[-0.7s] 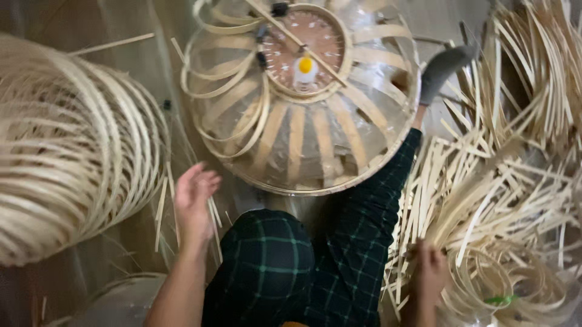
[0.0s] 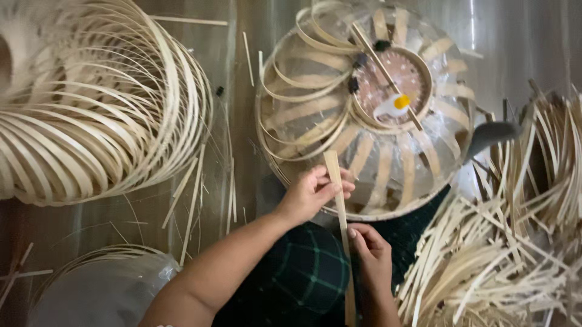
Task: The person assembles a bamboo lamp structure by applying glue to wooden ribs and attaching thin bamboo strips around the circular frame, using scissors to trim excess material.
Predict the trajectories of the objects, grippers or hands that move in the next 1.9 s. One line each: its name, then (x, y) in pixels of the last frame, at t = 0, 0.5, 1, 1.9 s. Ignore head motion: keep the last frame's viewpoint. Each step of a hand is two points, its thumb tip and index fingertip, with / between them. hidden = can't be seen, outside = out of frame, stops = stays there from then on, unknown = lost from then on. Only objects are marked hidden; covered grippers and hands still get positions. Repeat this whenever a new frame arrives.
thin flat bamboo strips: (344, 232) (356, 226) (374, 223) (373, 207)
left hand: (340, 185)/(348, 174) (348, 182)/(346, 174) (347, 171)/(343, 143) (373, 180)/(373, 161)
right hand: (350, 231)/(345, 227) (355, 220)/(354, 216) (371, 223)/(374, 215) (365, 213)/(371, 204)

